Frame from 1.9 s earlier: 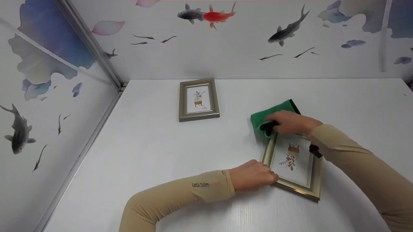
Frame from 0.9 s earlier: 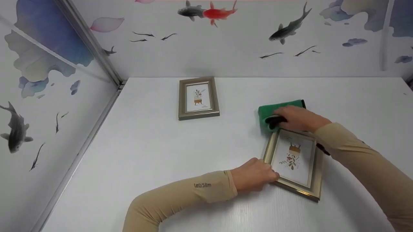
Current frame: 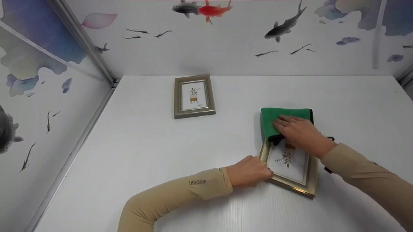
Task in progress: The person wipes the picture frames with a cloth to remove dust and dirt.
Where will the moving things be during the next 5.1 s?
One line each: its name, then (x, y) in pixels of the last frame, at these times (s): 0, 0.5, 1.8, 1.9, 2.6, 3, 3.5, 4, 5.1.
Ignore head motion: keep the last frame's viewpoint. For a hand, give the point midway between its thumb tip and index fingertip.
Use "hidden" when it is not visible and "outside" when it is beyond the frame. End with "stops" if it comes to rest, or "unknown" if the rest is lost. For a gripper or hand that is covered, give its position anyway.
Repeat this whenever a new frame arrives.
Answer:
green cloth with black trim: (286, 122) (286, 108) (371, 115) (370, 114) (331, 109) (315, 107) (309, 112) (310, 114) (274, 97)
gold picture frame: (289, 158) (290, 153) (324, 102) stops
gray-brown picture frame: (194, 96) (194, 96) (194, 96) (194, 96) (194, 96) (195, 96) (195, 95) (203, 102) (259, 140)
left hand: (264, 174) (267, 170) (313, 119) (308, 115) (203, 110) (180, 116) (184, 113) (198, 124) (245, 166)
right hand: (281, 132) (297, 107) (384, 108) (382, 107) (343, 105) (326, 105) (319, 108) (320, 111) (283, 98)

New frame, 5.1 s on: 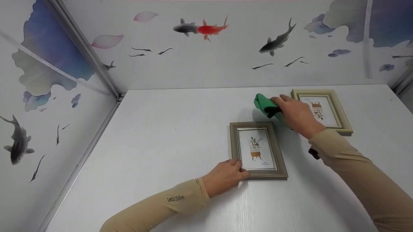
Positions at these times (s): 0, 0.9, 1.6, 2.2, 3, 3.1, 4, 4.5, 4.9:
green cloth with black trim: (270, 107) (236, 118) (267, 119) (233, 120) (271, 119) (271, 119) (275, 131) (281, 152) (273, 122)
left hand: (244, 175) (242, 172) (239, 170) (237, 170) (238, 170) (240, 170) (241, 171) (244, 170) (244, 172)
right hand: (278, 108) (237, 125) (271, 124) (235, 126) (271, 126) (272, 126) (278, 141) (285, 163) (277, 131)

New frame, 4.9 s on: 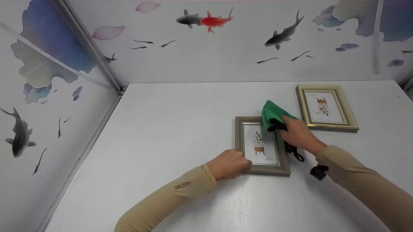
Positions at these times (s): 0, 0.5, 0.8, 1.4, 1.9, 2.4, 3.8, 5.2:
green cloth with black trim: (277, 118) (276, 123) (281, 146) (280, 134) (274, 119) (242, 122) (247, 123) (252, 130)
right hand: (282, 127) (284, 132) (292, 155) (288, 144) (271, 126) (248, 129) (245, 132) (252, 140)

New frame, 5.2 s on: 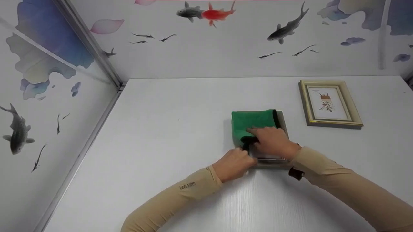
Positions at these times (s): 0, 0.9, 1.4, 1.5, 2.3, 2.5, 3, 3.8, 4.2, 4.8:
green cloth with black trim: (254, 127) (279, 138) (279, 140) (279, 140) (257, 141) (272, 142) (282, 147) (278, 146) (259, 147) (278, 149)
left hand: (251, 165) (251, 162) (250, 161) (249, 161) (245, 164) (247, 162) (251, 147) (249, 112) stops
right hand: (254, 137) (277, 154) (276, 156) (275, 155) (264, 151) (275, 156) (279, 164) (274, 163) (259, 157) (281, 160)

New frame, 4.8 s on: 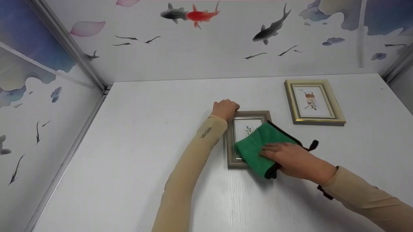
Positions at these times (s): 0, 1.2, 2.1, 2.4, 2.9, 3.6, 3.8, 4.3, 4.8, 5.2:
green cloth with black trim: (266, 149) (253, 158) (296, 163) (283, 167) (236, 176) (283, 165) (270, 162) (242, 150) (239, 127) (239, 136)
left hand: (238, 113) (237, 113) (236, 110) (235, 109) (234, 109) (236, 110) (235, 109) (235, 108) stops
right hand: (269, 159) (261, 167) (292, 177) (278, 177) (238, 182) (285, 178) (275, 172) (241, 158) (232, 135) (239, 147)

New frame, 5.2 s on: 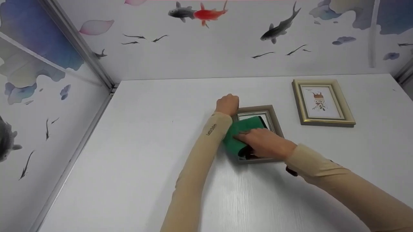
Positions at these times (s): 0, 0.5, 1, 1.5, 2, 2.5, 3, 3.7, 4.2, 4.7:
green cloth with black trim: (245, 136) (247, 151) (243, 126) (241, 138) (241, 152) (240, 127) (240, 142) (251, 151) (249, 128) (245, 112)
left hand: (238, 106) (239, 107) (238, 109) (239, 109) (239, 109) (238, 109) (239, 109) (243, 115) (239, 155) (247, 160)
right hand: (245, 147) (253, 160) (240, 136) (237, 154) (239, 171) (235, 143) (237, 158) (255, 162) (252, 136) (244, 120)

